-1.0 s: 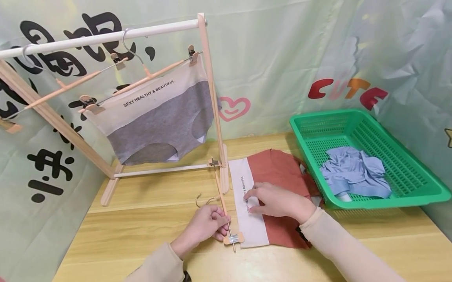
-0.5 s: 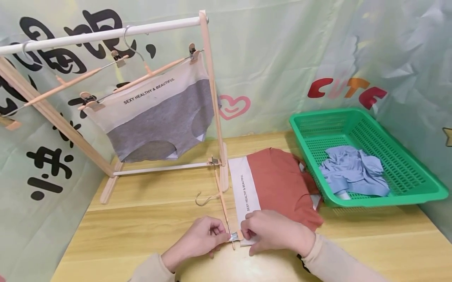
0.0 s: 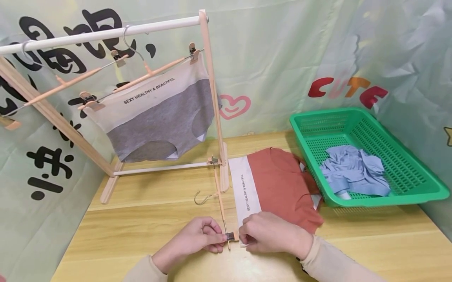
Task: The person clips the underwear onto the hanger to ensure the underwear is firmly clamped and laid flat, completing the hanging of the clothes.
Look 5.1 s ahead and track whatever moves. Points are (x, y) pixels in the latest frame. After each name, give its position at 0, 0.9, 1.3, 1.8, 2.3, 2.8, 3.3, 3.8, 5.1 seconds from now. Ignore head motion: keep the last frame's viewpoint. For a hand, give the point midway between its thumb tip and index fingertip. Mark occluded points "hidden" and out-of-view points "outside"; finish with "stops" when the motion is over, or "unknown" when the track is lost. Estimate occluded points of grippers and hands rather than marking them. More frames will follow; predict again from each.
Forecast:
rust-red underwear with white waistband: (272, 193) (273, 192) (273, 192) (273, 191) (273, 192) (272, 188) (269, 201) (266, 203) (267, 205)
left hand: (228, 240) (228, 243) (230, 243) (232, 243) (236, 246) (235, 246) (211, 173) (214, 167) (217, 165)
right hand: (254, 247) (256, 247) (256, 248) (255, 247) (255, 245) (252, 234) (239, 172) (236, 162) (234, 156)

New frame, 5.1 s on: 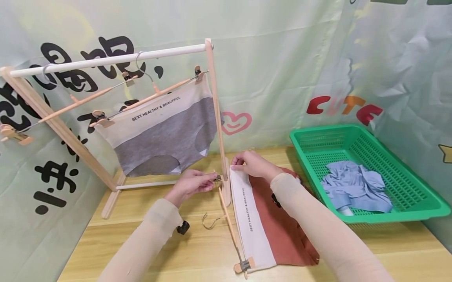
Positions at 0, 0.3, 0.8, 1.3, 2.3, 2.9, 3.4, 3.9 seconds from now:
left hand: (219, 179) (219, 179) (221, 178) (224, 177) (220, 186) (222, 210) (242, 243) (239, 242)
right hand: (236, 169) (235, 167) (235, 167) (234, 167) (253, 182) (257, 183) (254, 183) (259, 185)

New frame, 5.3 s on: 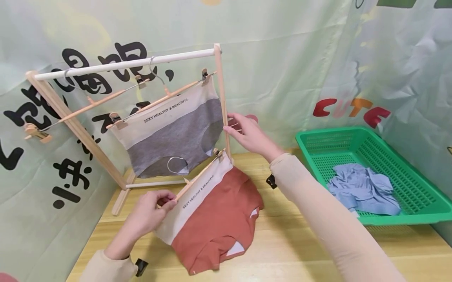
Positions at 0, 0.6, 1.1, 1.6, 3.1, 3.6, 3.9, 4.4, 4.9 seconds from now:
rust-red underwear with white waistband: (213, 215) (194, 192) (174, 170) (165, 149) (187, 141) (180, 139) (179, 138) (188, 140) (191, 139)
wooden clip hanger: (191, 183) (173, 164) (158, 143) (158, 107) (178, 98) (172, 98) (173, 99) (183, 97) (186, 94)
left hand: (180, 205) (160, 179) (140, 158) (136, 121) (161, 110) (155, 112) (156, 114) (170, 113) (186, 105)

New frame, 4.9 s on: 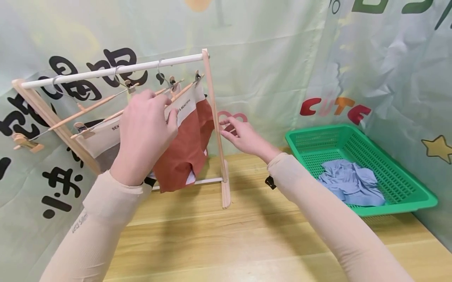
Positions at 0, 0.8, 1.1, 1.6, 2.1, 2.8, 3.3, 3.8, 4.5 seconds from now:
light blue underwear: (351, 183) (351, 183) (351, 183) (351, 183) (345, 183) (337, 182) (324, 167) (306, 144) (277, 136)
left hand: (175, 108) (219, 160) (232, 173) (243, 194) (242, 210) (241, 221) (241, 221) (241, 211) (244, 199)
right hand: (224, 128) (279, 138) (307, 142) (330, 169) unknown

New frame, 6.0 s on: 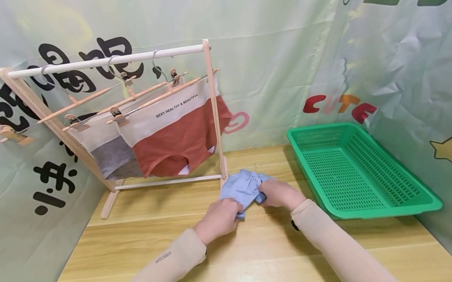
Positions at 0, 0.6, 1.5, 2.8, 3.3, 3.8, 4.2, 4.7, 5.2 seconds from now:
light blue underwear: (244, 189) (239, 186) (236, 193) (237, 191) (239, 190) (247, 186) (255, 176) (249, 196) (248, 212)
left hand: (241, 221) (204, 185) (208, 205) (205, 193) (201, 191) (197, 189) (200, 188) (206, 209) (215, 235)
right hand: (269, 204) (276, 180) (275, 190) (286, 200) (293, 192) (307, 170) (312, 140) (274, 104) (266, 172)

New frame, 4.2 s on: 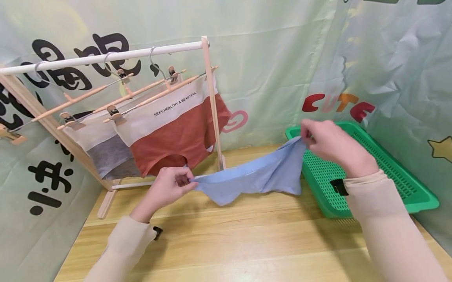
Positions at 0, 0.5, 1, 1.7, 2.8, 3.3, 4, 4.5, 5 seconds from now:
light blue underwear: (254, 175) (248, 195) (247, 211) (249, 211) (251, 211) (252, 213) (252, 207) (249, 201) (259, 209)
left hand: (198, 187) (205, 209) (214, 234) (247, 207) (243, 162) (244, 158) (253, 168) (219, 229) (237, 255)
right hand: (311, 139) (273, 102) (265, 171) (265, 163) (272, 166) (272, 162) (266, 164) (268, 227) unknown

